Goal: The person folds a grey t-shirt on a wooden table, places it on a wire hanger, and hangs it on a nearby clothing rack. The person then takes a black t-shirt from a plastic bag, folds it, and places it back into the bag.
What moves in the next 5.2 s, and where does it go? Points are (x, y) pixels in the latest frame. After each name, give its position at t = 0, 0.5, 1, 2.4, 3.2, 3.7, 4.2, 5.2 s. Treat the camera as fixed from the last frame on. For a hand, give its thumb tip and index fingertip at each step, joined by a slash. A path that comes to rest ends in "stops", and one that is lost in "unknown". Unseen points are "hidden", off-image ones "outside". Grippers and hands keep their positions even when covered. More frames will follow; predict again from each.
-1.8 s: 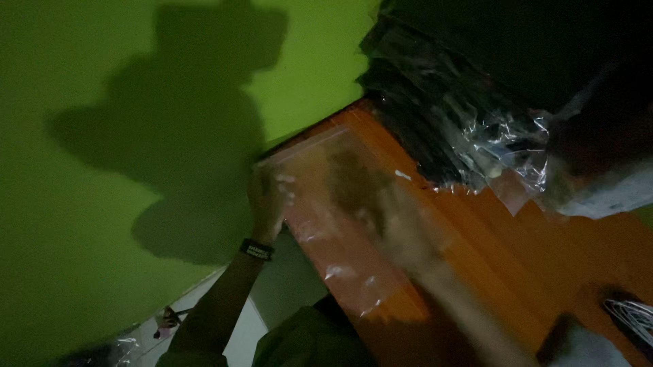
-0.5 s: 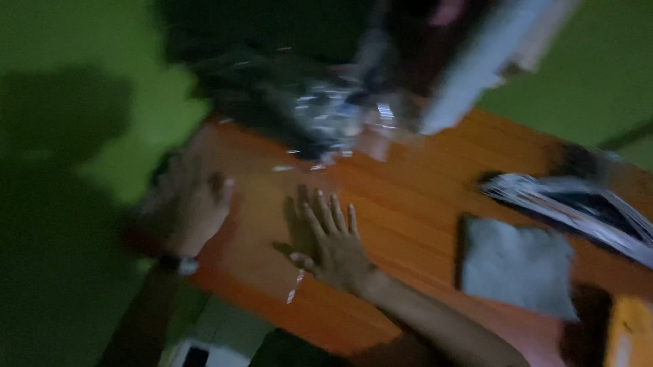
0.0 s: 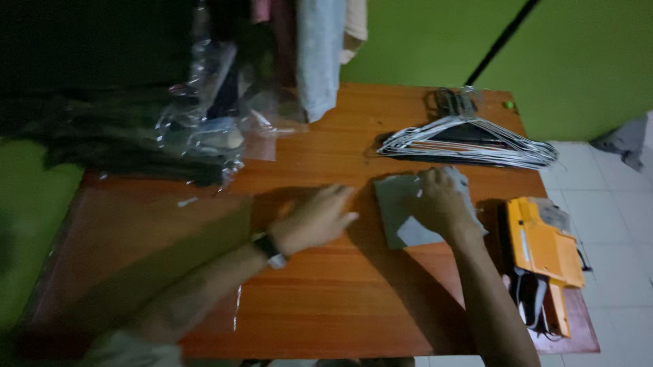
grey t-shirt: (420, 211) (430, 200) (397, 209) (373, 245) (359, 236) (348, 247) (344, 258) (413, 282)
left hand: (353, 217)/(350, 190) (389, 193)/(383, 179) (353, 208)/(353, 179) (336, 212)/(337, 205) (338, 204)/(330, 187) (363, 200)/(365, 196) (357, 207)/(374, 197) (281, 254)/(310, 255)
right hand: (408, 202)/(424, 178) (438, 188)/(448, 167) (320, 306)/(312, 273) (435, 219)/(435, 189) (443, 215)/(450, 195) (401, 252)/(378, 224) (376, 217)/(359, 197) (560, 262)/(529, 237)

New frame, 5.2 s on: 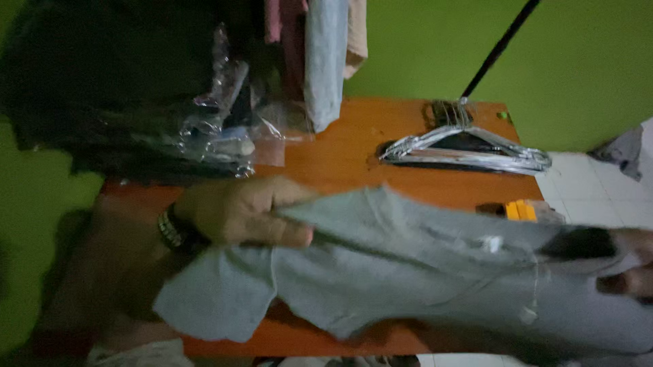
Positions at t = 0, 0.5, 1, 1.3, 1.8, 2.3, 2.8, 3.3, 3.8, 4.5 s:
grey t-shirt: (418, 280) (380, 275) (381, 268) (391, 262) stops
silver wire hanger: hidden hidden hidden hidden (487, 139) (481, 138) (478, 126) (474, 87) (467, 89) (477, 92)
left hand: (304, 239)/(327, 244) (328, 193)/(326, 184) (354, 186)/(364, 170) (402, 155)/(399, 143) (424, 141)/(420, 141) (421, 136)/(418, 136) (419, 133)/(417, 131) (409, 112)/(405, 112) (407, 111)/(403, 111) (411, 110)/(407, 107)
right hand: (558, 257)/(528, 235) (456, 214)/(456, 208) (428, 210)/(425, 190) (466, 152)/(462, 143) (484, 135)/(488, 127) (485, 128)/(487, 124) (499, 123)/(502, 121) (471, 180)/(465, 159) (467, 157)/(466, 154) (496, 104)/(488, 105)

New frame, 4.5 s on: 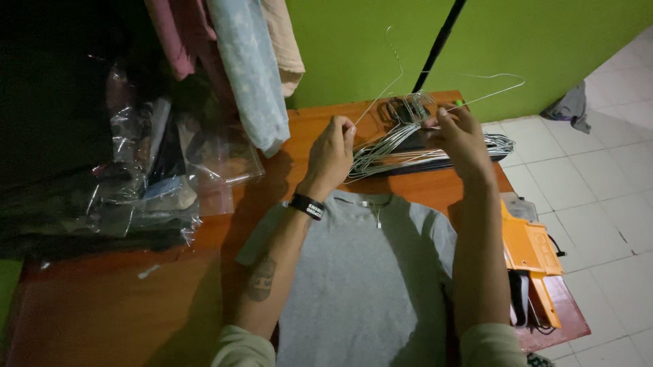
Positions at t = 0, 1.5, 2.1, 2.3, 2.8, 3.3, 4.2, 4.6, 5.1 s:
grey t-shirt: (365, 283) (365, 283) (358, 284) (356, 287) (354, 296) (354, 299) (353, 299) (358, 290) (362, 302)
silver wire hanger: (420, 100) (391, 138) (370, 179) (351, 193) (343, 214) (379, 220) (391, 217) (394, 224) (421, 239)
left hand: (352, 128)/(348, 125) (358, 124)/(378, 133) (361, 164)/(352, 163) (338, 174)/(331, 173) (336, 196)/(328, 192) (385, 197)/(378, 186) (394, 187)/(405, 154) (303, 143)/(312, 133) (384, 235)/(379, 219)
right hand: (442, 110)/(435, 110) (393, 163)/(385, 165) (389, 195)/(398, 192) (402, 203)/(401, 203) (391, 236)/(370, 218) (388, 227)/(396, 214) (387, 214)/(387, 199) (422, 194)/(414, 196) (451, 214)/(438, 212)

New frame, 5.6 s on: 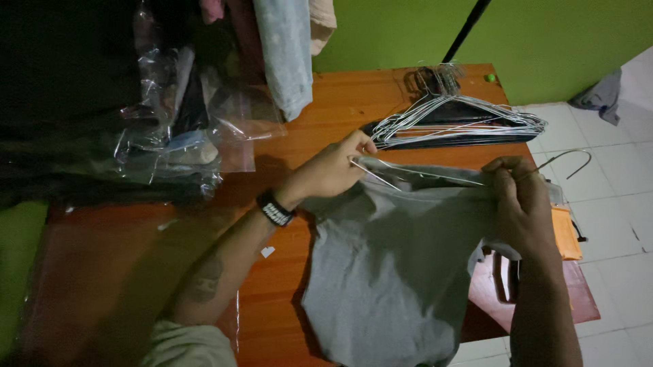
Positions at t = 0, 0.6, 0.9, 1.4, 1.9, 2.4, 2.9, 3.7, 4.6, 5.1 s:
grey t-shirt: (393, 257) (392, 264) (395, 262) (408, 261) (397, 240) (396, 236) (402, 233) (402, 230) (398, 237) (397, 237)
silver wire hanger: (469, 194) (454, 191) (453, 186) (462, 178) (470, 163) (471, 148) (463, 151) (464, 156) (457, 164) (439, 163)
left hand: (364, 167)/(367, 153) (380, 170)/(385, 156) (406, 178)/(409, 164) (335, 202)/(347, 184) (352, 168)/(329, 168) (349, 166)/(353, 146) (322, 212)/(338, 157) (323, 178)/(323, 164) (351, 181)/(365, 175) (363, 189)/(369, 180)
right hand: (501, 172)/(490, 170) (469, 182)/(460, 180) (457, 177)/(447, 175) (484, 161)/(474, 159) (513, 144)/(495, 142) (496, 122)/(475, 124) (508, 127)/(487, 131) (504, 135)/(486, 139) (470, 149)/(455, 153) (439, 171)/(431, 150)

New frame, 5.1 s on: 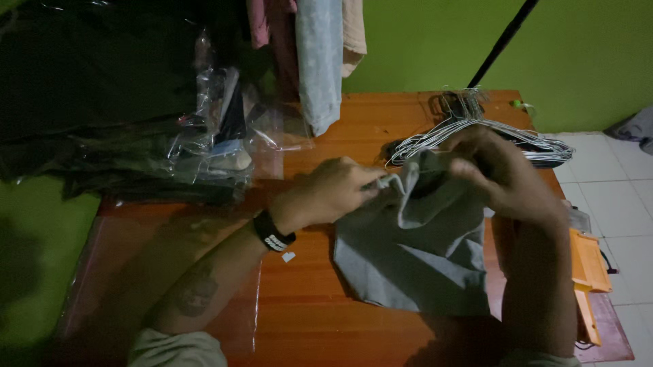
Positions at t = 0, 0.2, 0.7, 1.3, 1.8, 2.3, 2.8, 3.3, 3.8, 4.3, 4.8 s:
grey t-shirt: (413, 236) (406, 225) (396, 219) (403, 204) (393, 200) stops
silver wire hanger: (454, 168) (434, 152) (424, 137) (438, 122) (429, 136) (415, 138) (407, 150) (419, 145) (422, 144) (418, 147) (426, 143)
left hand: (382, 191)/(388, 183) (348, 178)/(351, 175) (330, 170)/(333, 156) (301, 145)/(293, 135) (364, 133)/(360, 121) (355, 133)/(351, 108) (344, 133)/(353, 132) (352, 152)/(348, 135) (348, 143)/(349, 132) (336, 146)/(338, 142) (342, 154)/(341, 144)
right hand: (454, 176)/(447, 157) (490, 180)/(482, 148) (495, 151)/(490, 138) (533, 133)/(527, 128) (492, 148)/(491, 138) (480, 149)/(474, 140) (470, 161)/(467, 147) (493, 156)/(490, 143) (490, 155)/(487, 140) (484, 162)/(479, 152) (489, 155)/(483, 144)

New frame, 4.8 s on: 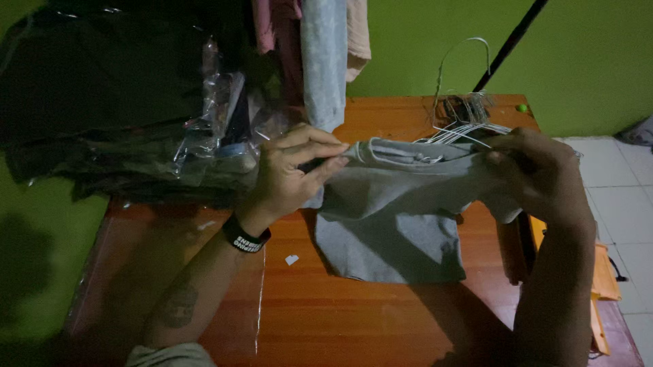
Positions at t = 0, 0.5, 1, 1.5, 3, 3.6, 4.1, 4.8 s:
grey t-shirt: (393, 207) (385, 209) (389, 205) (388, 202) (401, 207) (382, 206) (381, 185) outside
silver wire hanger: (428, 147) (403, 149) (409, 139) (406, 132) (415, 134) (414, 138) (414, 120) outside
left hand: (345, 158)/(344, 148) (340, 154)/(340, 139) (346, 144)/(344, 127) (344, 134)/(342, 117) (368, 124)/(359, 114) (363, 123)/(357, 115) (360, 104)/(353, 97) outside
right hand: (492, 159)/(485, 149) (493, 166)/(487, 150) (490, 158)/(491, 143) (504, 150)/(501, 144) (486, 149)/(485, 142) (483, 157)/(478, 147) (465, 145)/(454, 147) outside

